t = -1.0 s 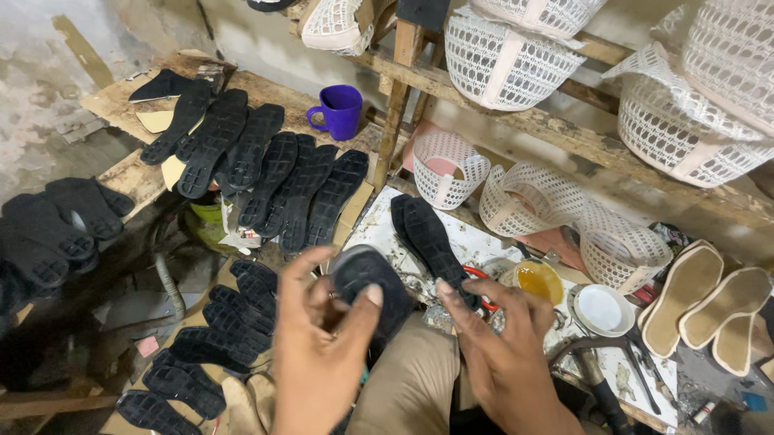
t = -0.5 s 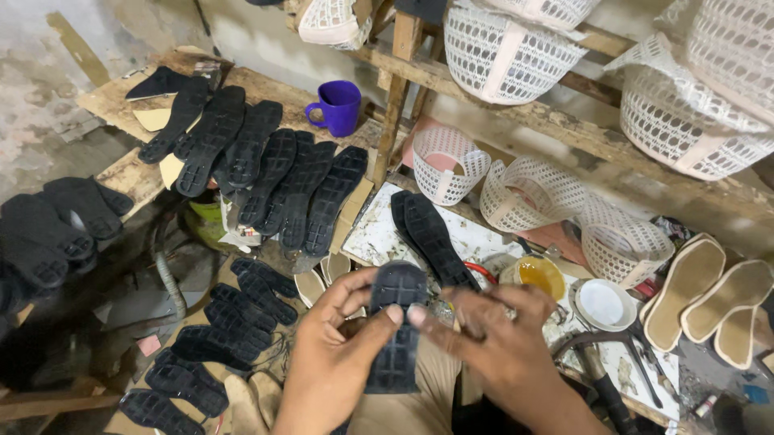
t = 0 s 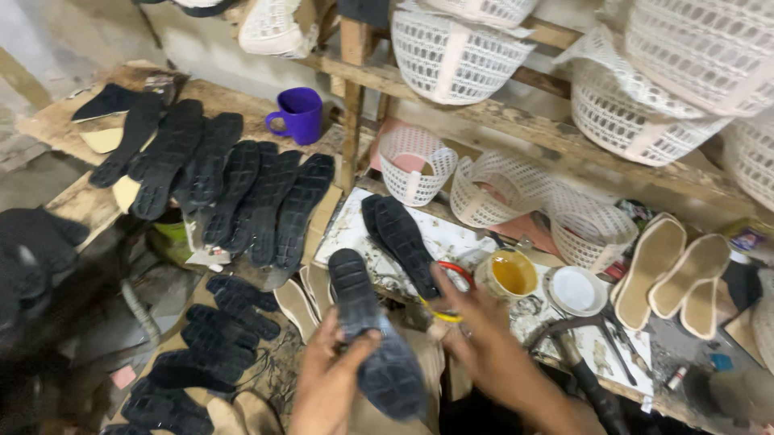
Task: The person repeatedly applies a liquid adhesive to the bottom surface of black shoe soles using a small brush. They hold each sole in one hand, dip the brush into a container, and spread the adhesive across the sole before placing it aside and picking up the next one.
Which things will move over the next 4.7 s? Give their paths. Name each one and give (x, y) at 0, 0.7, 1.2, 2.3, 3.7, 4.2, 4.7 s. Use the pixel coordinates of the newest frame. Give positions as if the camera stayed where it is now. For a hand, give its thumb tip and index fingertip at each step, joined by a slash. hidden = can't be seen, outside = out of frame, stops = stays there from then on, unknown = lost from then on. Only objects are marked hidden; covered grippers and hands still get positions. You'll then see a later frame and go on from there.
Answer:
black rubber shoe sole: (375, 335) (395, 351) (400, 343) (359, 312) (349, 243) (356, 341) (377, 324)
left hand: (377, 334)/(368, 304) (390, 359)/(385, 310) (394, 350)/(387, 299) (360, 304)/(352, 264) (342, 314)/(306, 256) (354, 329)/(350, 295) (366, 309)/(363, 279)
right hand: (441, 334)/(444, 274) (490, 299)/(474, 284) (448, 348)/(420, 335) (450, 339)/(418, 330) (503, 308)/(503, 277) (470, 317)/(461, 286) (421, 368)/(413, 313)

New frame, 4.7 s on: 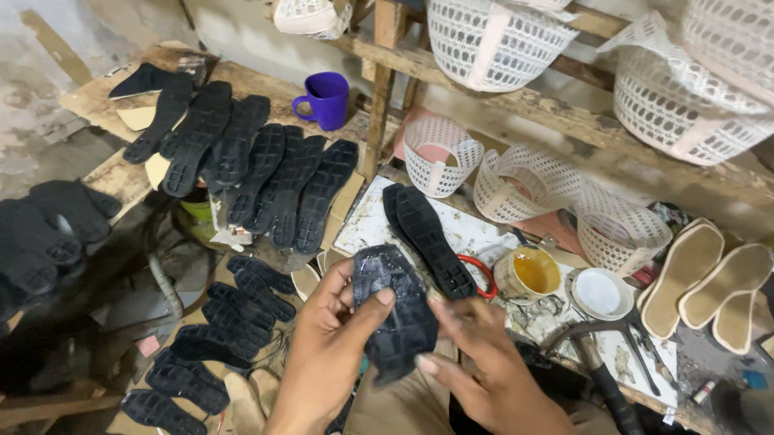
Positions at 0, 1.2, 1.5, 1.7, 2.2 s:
black rubber shoe sole: (394, 312) (337, 308) (272, 271) (239, 173) (247, 142)
left hand: (384, 297)/(383, 267) (330, 293)/(320, 266) (270, 261)/(248, 230) (240, 156)/(202, 122) (219, 222)/(182, 204)
right hand: (435, 360)/(431, 304) (449, 358)/(408, 344) (473, 324)/(463, 280) (461, 338)/(453, 295) (441, 314)/(446, 265)

